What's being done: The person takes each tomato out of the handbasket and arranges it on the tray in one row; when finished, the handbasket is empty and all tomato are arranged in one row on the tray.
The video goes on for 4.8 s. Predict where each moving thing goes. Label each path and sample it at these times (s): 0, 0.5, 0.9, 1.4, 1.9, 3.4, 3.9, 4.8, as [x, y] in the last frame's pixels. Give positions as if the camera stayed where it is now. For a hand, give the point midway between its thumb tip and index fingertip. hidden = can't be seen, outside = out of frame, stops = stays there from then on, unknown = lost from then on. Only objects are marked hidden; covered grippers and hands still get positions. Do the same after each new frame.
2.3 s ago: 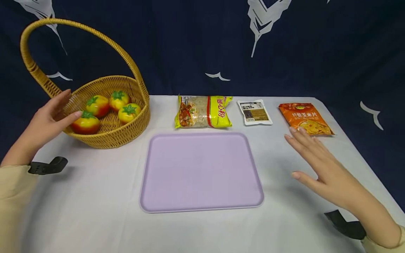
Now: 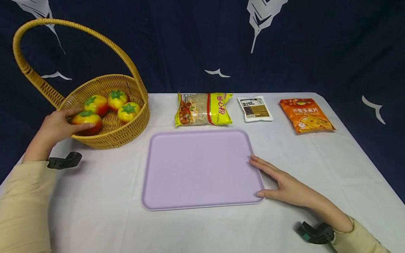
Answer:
yellow-red tomato: [87, 123] [87, 122] [83, 117] [91, 107] [183, 120] [244, 139] stops
left hand: [92, 115] [89, 112] [83, 110] [92, 101] [186, 116] [249, 136] [247, 134] [125, 93]

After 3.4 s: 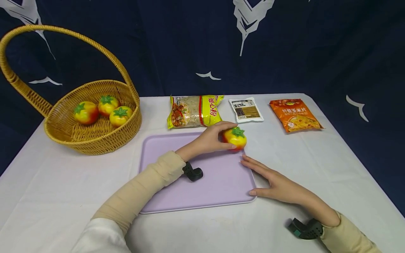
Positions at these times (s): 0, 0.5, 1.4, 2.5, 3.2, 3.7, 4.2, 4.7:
yellow-red tomato: [121, 117] [121, 117] [121, 117] [121, 117] [123, 116] [122, 116] [118, 114] [116, 105]
left hand: [240, 136] [237, 134] [116, 97] [125, 109] [128, 112] [130, 114] [124, 110] [121, 102]

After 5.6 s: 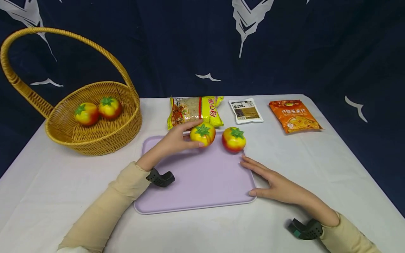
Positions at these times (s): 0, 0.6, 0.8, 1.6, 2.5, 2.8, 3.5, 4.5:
yellow-red tomato: [202, 135] [208, 139] stops
yellow-red tomato: [110, 108] [110, 108] [110, 108] [110, 108] [110, 108] [110, 108] [112, 111] [122, 101]
left hand: [207, 133] [213, 136] [214, 136] [202, 131] [96, 83] [103, 88] [118, 105] [127, 98]

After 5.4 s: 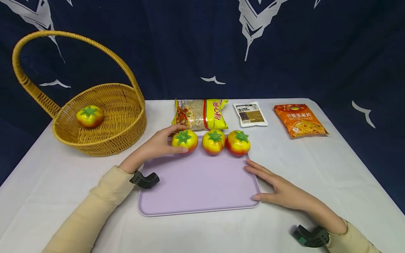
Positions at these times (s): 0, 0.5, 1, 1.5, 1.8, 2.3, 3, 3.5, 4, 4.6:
yellow-red tomato: [90, 117] [90, 117] [90, 117] [90, 117] [90, 117] [90, 117] [95, 116] [96, 112] [122, 116] [159, 146]
left hand: [192, 139] [195, 140] [187, 139] [100, 97] [80, 96] [88, 102] [100, 112] [102, 109] [123, 112] [163, 145]

